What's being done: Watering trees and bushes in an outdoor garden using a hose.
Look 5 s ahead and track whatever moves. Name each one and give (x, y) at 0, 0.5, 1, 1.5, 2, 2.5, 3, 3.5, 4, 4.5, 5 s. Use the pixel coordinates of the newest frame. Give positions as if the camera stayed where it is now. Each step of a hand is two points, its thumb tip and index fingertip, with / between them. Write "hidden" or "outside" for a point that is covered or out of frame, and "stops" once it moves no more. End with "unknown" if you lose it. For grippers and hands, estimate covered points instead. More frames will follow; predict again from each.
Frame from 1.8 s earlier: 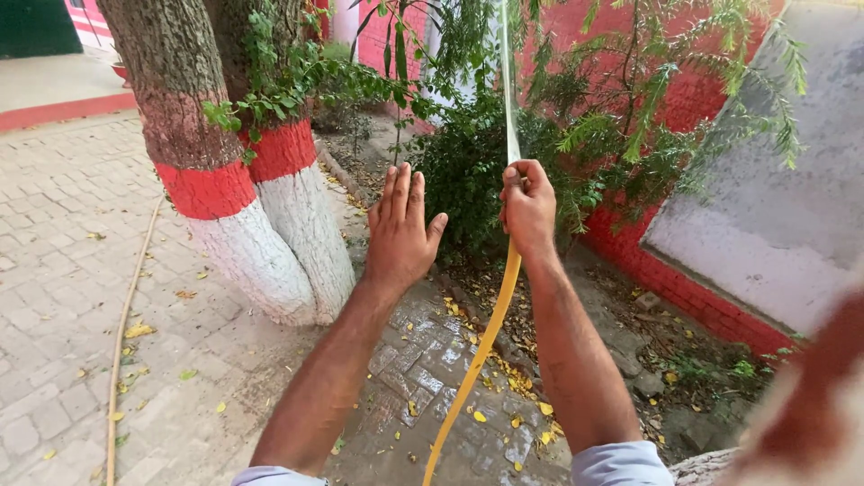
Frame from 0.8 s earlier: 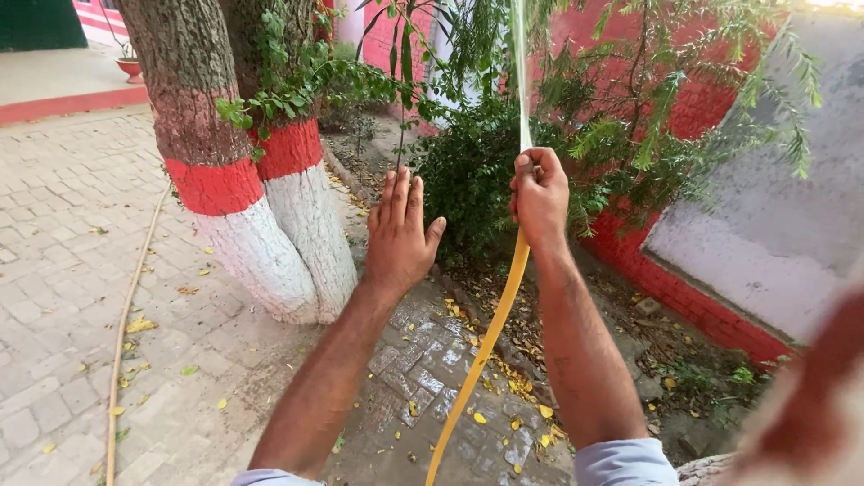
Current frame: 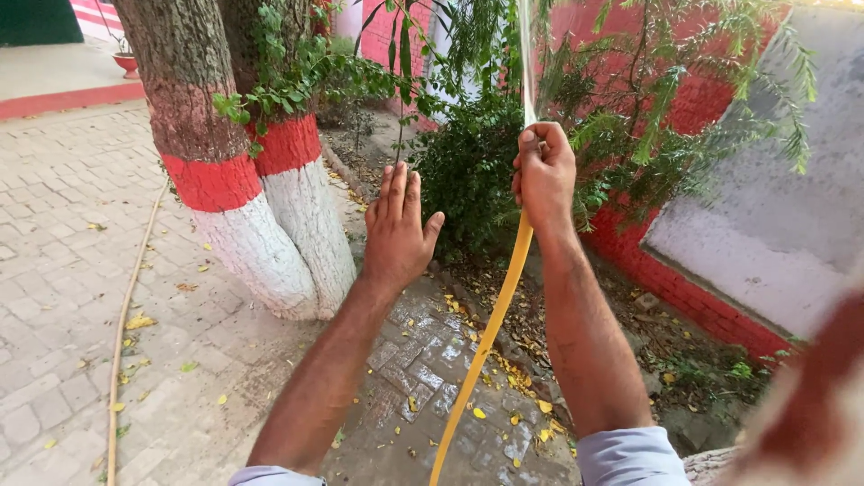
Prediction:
yellow garden hose: (499, 311) (500, 309) (499, 312) (496, 315) (494, 319) (494, 322) (500, 322) (506, 326) (501, 338) (490, 349) (469, 387)
left hand: (439, 215)/(413, 171) (438, 217)/(412, 174) (437, 218)/(410, 175) (436, 219)/(409, 175) (435, 220)/(408, 176) (435, 220)/(408, 177) (437, 221)/(409, 179) (445, 223)/(418, 179) (446, 223)/(420, 180) (445, 226)/(418, 181) (426, 254)/(398, 212)
right hand: (527, 130)/(521, 140) (529, 127)/(524, 136) (528, 134)/(523, 141) (522, 137)/(518, 147) (520, 142)/(516, 150) (521, 147)/(517, 156) (536, 146)/(532, 154) (543, 151)/(540, 160) (539, 168)/(534, 176) (528, 180)/(524, 187) (509, 234)/(505, 238)

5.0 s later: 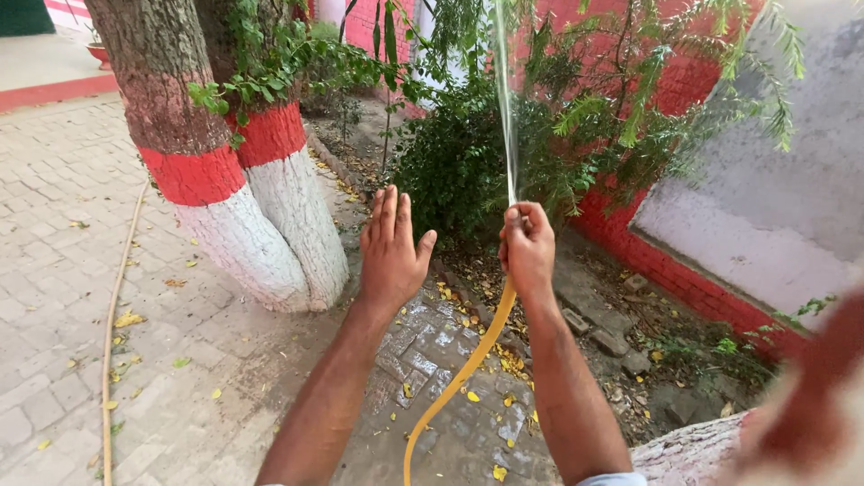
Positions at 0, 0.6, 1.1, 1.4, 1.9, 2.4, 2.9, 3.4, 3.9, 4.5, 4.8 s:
yellow garden hose: (477, 358) (443, 411) (446, 452) (457, 478) outside outside outside outside outside outside outside
left hand: (431, 233)/(402, 193) (393, 288)/(356, 251) (389, 333)/(351, 297) (404, 347)/(363, 310) (447, 390)/(406, 352) (453, 421)/(407, 380) (421, 454)/(373, 408) outside/(303, 478) outside outside outside
right hand: (510, 211)/(506, 215) (485, 271)/(480, 273) (486, 328)/(479, 330) (479, 351)/(473, 353) (512, 389)/(504, 394) (512, 420)/(504, 424) (555, 435)/(548, 434) outside outside outside outside

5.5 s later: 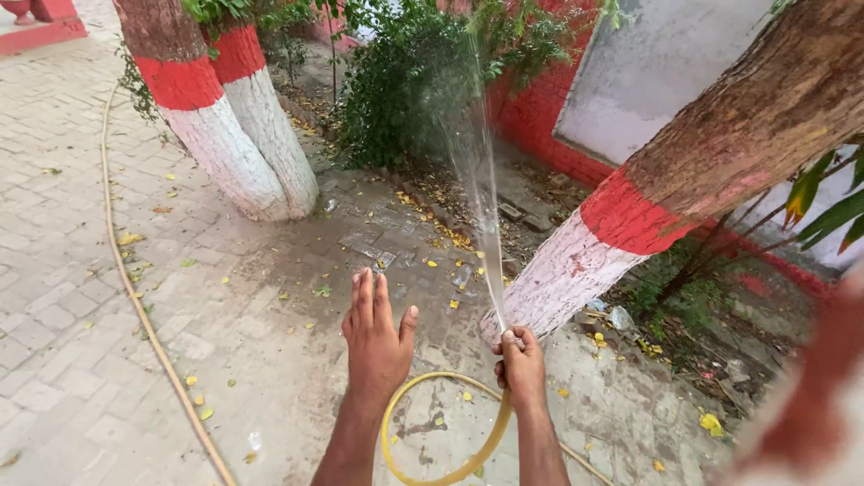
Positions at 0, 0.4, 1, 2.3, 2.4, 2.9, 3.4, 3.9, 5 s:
yellow garden hose: (479, 458) (464, 481) outside outside outside outside outside outside outside
left hand: (413, 310)/(379, 276) (390, 334)/(356, 297) (318, 415)/(278, 369) outside/(299, 461) outside/(304, 477) outside outside outside outside
right hand: (507, 332)/(504, 336) (498, 354)/(495, 354) (474, 433)/(472, 435) outside outside outside outside outside outside

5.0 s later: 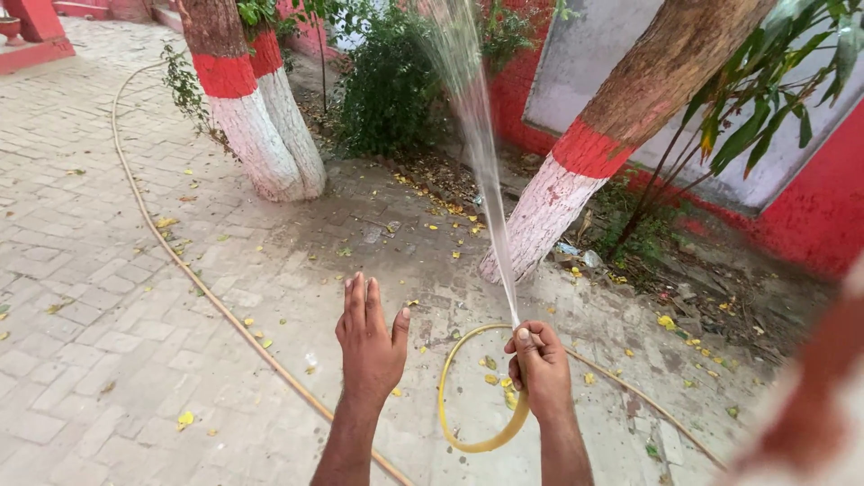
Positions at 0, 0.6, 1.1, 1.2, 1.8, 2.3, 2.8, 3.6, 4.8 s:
yellow garden hose: (498, 440) (483, 439) (483, 443) (485, 446) (497, 459) (525, 484) outside outside (559, 363)
left hand: (406, 312)/(371, 279) (395, 311)/(362, 278) (392, 315)/(360, 281) (395, 316)/(362, 282) (398, 327)/(365, 291) (418, 339)/(384, 302) (464, 361)/(428, 320) (499, 362)/(464, 320) (444, 271)/(411, 232)
right hand: (524, 332)/(517, 336) (521, 331)/(514, 335) (527, 336)/(520, 340) (529, 338)/(522, 342) (545, 350)/(538, 354) (579, 365)/(571, 367) (644, 396)/(634, 396) (684, 412)/(672, 411) (671, 177)/(664, 184)

